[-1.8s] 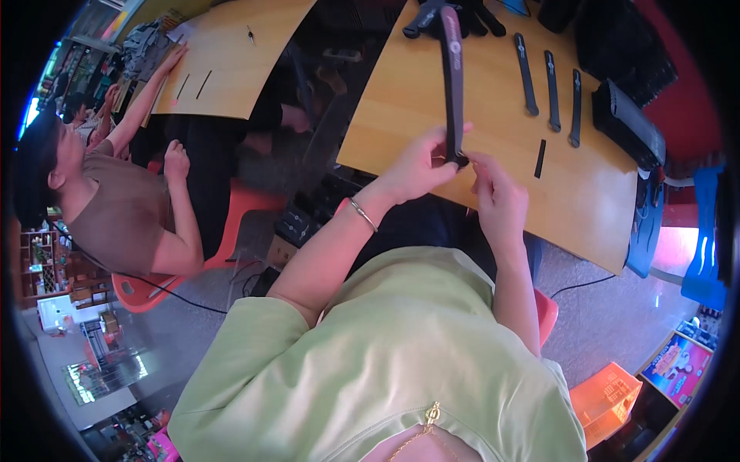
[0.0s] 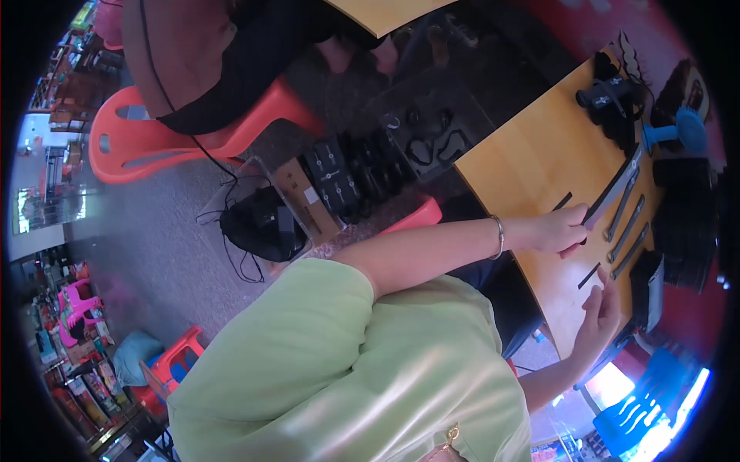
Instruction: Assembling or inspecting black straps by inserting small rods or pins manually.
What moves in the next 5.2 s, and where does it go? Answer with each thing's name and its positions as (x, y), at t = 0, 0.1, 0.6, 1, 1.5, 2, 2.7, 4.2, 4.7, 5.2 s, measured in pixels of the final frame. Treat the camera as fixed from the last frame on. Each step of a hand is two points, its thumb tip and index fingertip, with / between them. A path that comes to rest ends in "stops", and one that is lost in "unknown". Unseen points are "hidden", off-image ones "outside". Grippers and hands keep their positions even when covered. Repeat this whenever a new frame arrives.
stack of black straps: (610, 194) (605, 196) (608, 205) (617, 213) (616, 242) (611, 239) (596, 210) (606, 241) (596, 259) (564, 170)
black strap with white logo: hidden hidden hidden hidden hidden hidden (601, 235) (616, 260) (660, 300) (691, 276)
thin wooden pick: hidden hidden hidden hidden hidden hidden hidden (611, 301) (603, 286) (592, 267)
left hand: (584, 236)/(591, 232) (580, 234)/(589, 231) (595, 230)/(588, 236) (596, 229)/(588, 240) (594, 241)/(588, 250) (587, 244)/(587, 249) (584, 229)/(599, 221) (581, 255)/(585, 257) (571, 263)/(571, 264) (564, 196)/(567, 198)
right hand: (598, 287)/(603, 268) (581, 263)/(594, 247) (585, 240)/(585, 239) (597, 239)/(595, 240) (653, 259)/(651, 260) (616, 264)/(616, 258) (608, 249)/(613, 237) (649, 270)/(650, 265) (689, 319)/(689, 315) (698, 298)/(701, 297)

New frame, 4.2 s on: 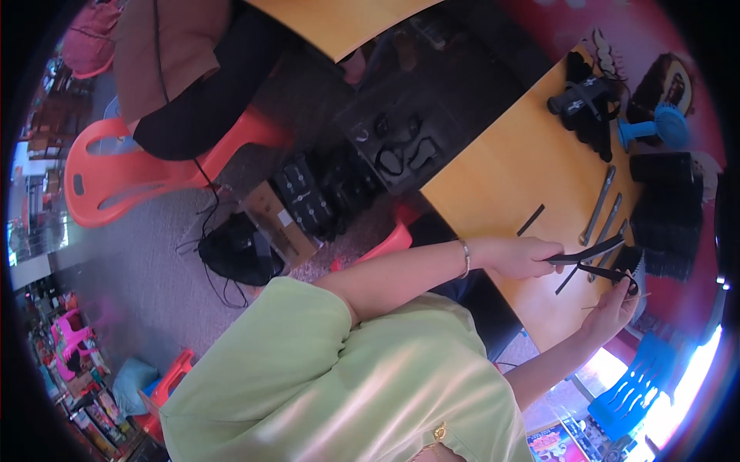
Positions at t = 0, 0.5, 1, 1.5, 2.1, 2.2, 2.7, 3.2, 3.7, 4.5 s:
stack of black straps: (582, 254) (572, 271) (537, 186) (559, 170) (556, 160) (557, 160) (590, 181) (574, 151) (541, 148) (539, 171)
black strap with white logo: (593, 270) (640, 306) (674, 282) (596, 203) (571, 200) (573, 200) (591, 209) (595, 180) (593, 173) (620, 187)
black strap with white logo: (599, 204) (599, 204) (599, 204) (599, 204) (607, 199) (608, 204) (620, 227) stops
thin wooden pick: (590, 307) (580, 296) (567, 282) (550, 264) (583, 202) (583, 207) (610, 216) (608, 186) (604, 180) hidden
left hand: (555, 269)/(560, 270) (546, 277)/(547, 277) (537, 211)/(540, 213) (564, 214)/(561, 205) (554, 210)/(558, 196) (556, 209)/(560, 195) (582, 218)/(587, 206) (577, 178)/(572, 177) (543, 172)/(542, 179) (538, 172)/(549, 192)
right hand: (628, 276)/(629, 271) (671, 320)/(672, 315) (680, 302)/(683, 300) (560, 259)/(569, 251) (585, 214)/(590, 208) (585, 217)/(591, 210) (600, 206)/(596, 201) (593, 184)/(598, 187) (593, 179)/(597, 179) (600, 203)/(607, 194)

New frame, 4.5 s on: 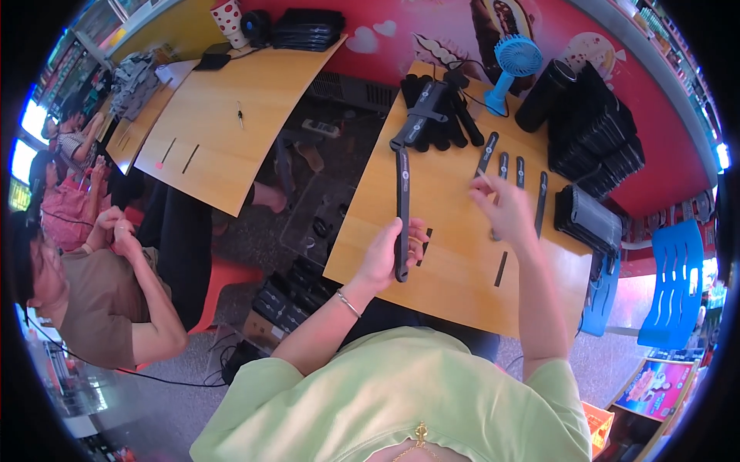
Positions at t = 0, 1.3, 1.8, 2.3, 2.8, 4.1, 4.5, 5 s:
stack of black straps: (402, 211) (409, 216) (386, 213) (373, 226) (436, 292) (434, 201) (417, 181) (430, 176)
thin wooden pick: hidden (474, 264) (458, 258) (454, 258) hidden hidden hidden (454, 236)
left hand: (400, 214)/(423, 221) (452, 250)/(456, 232) (441, 243)/(443, 220) (445, 251)/(441, 226) (458, 247)/(456, 229) (453, 229)/(451, 204) (451, 229)/(444, 194) (447, 230)/(450, 199)
right hand: (479, 194)/(483, 181) (475, 267)/(476, 250) (466, 264)/(466, 248) (462, 265)/(460, 247) (466, 258)/(462, 236) (459, 238)/(452, 223) (455, 236)/(450, 222) (462, 240)/(455, 225)

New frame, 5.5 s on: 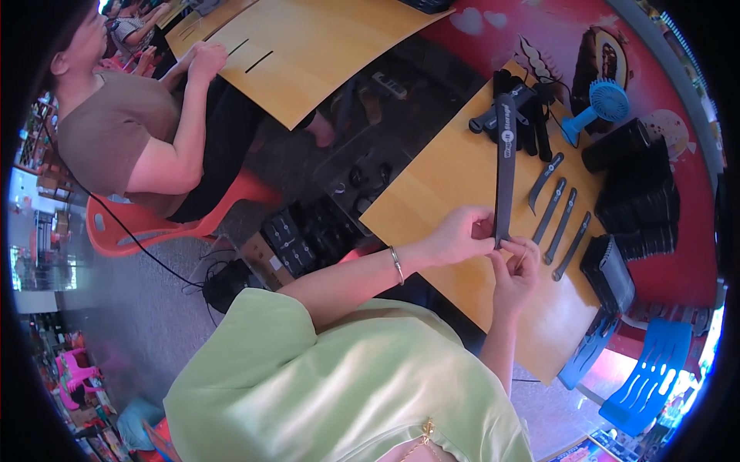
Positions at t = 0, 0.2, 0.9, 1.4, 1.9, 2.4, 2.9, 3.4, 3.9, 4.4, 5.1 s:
stack of black straps: (505, 176) (513, 184) (515, 223) (506, 227) (529, 256) (521, 281) (515, 308) (515, 307) (529, 308) (528, 300) (489, 259)
black strap with white logo: hidden hidden (507, 250) (500, 257) (530, 276) (571, 288) (577, 337) (568, 331) (570, 334) (559, 345) (601, 312)
thin wooden pick: hidden hidden hidden hidden hidden (553, 319) (570, 358) hidden hidden hidden (582, 344)
left hand: (500, 242)/(509, 228) (500, 248)/(505, 239) (471, 266)/(476, 259) (498, 256)/(509, 243) (513, 270)/(522, 276) (495, 289)/(491, 289) (488, 308)/(484, 303) (502, 308)/(497, 297) (514, 303)/(507, 297) (506, 302)/(501, 293) (458, 254)/(454, 236)
right hand: (493, 249)/(509, 243) (496, 252)/(510, 245) (537, 247)/(537, 245) (499, 277)/(511, 267) (526, 277)/(528, 268) (612, 293)/(608, 281) (604, 350)/(597, 344) (567, 356)/(562, 346) (579, 348)/(570, 349) (583, 359)/(571, 353) (640, 343)/(635, 338)

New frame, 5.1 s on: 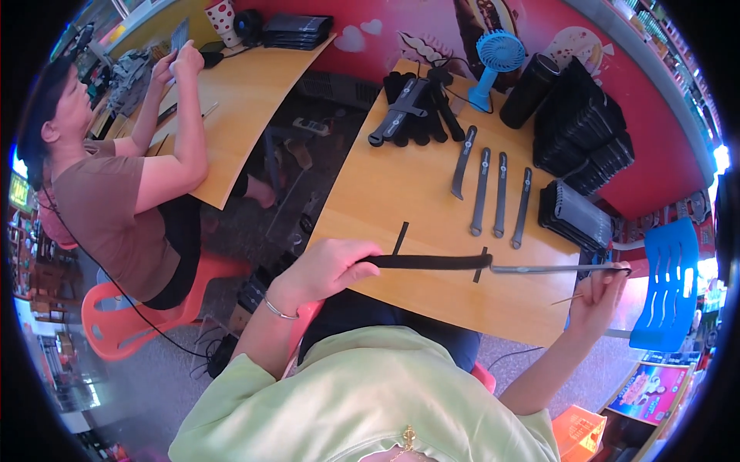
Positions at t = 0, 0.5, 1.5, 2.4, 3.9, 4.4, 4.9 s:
stack of black straps: (416, 262) (302, 174) (365, 180) (377, 210) (381, 288) (397, 298) (385, 278)
black strap with white logo: (553, 268) (590, 219) (551, 270) stops
thin wooden pick: (564, 300) (549, 294) (524, 285) (453, 268) (443, 251) (444, 243) (442, 238)
left hand: (381, 270)/(376, 254) (290, 197)/(314, 204) (370, 208)/(390, 194) (438, 251)/(436, 219) (444, 251)/(441, 236) (442, 244)/(441, 236) (439, 239)/(442, 228)
right hand: (630, 273)/(621, 270) (642, 264)/(641, 254) (524, 288)/(531, 285) (460, 275)/(469, 255) (450, 260)/(454, 236) (450, 249)/(454, 227) (446, 247)/(449, 225)

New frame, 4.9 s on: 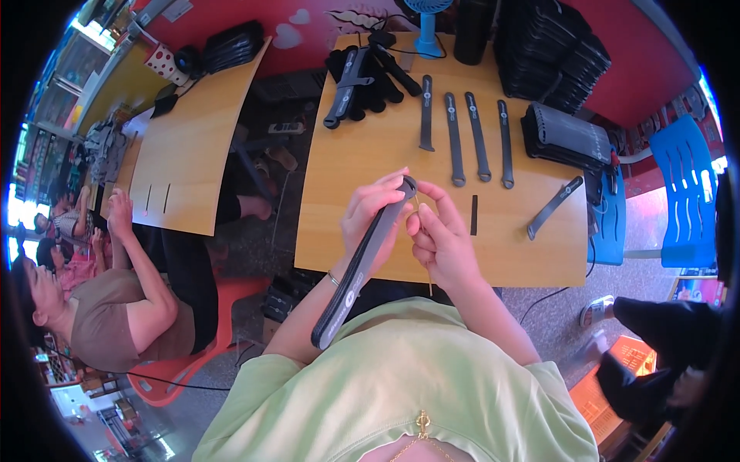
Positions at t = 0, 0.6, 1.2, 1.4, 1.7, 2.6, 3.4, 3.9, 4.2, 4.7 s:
stack of black straps: (363, 260) (343, 236) (352, 145) (354, 146) (381, 130) (367, 124) (380, 151) (426, 184) (393, 198) (428, 217)
black strap with white logo: hidden hidden hidden hidden hidden hidden hidden (425, 195) (397, 206) (462, 191)
thin wooden pick: (417, 202) (420, 204) (417, 204) (420, 201) (426, 202) (442, 206) hidden hidden (457, 208) (477, 179)
left hand: (412, 204)/(406, 192) (407, 202)/(397, 186) (400, 182)/(388, 171) (407, 185)/(393, 177) (412, 197)/(396, 183) (400, 187)/(392, 186) (420, 209)/(425, 218) (419, 245)/(414, 249) (408, 190)/(418, 189) (433, 229)/(437, 232)
right hand: (423, 211)/(422, 186) (424, 204)/(420, 185) (417, 206)/(417, 186) (423, 205)/(422, 187) (424, 206)/(418, 193) (441, 219)/(447, 200) (428, 205)/(426, 202) (470, 171)/(465, 172) (436, 221)/(438, 206) (473, 186)/(470, 176)

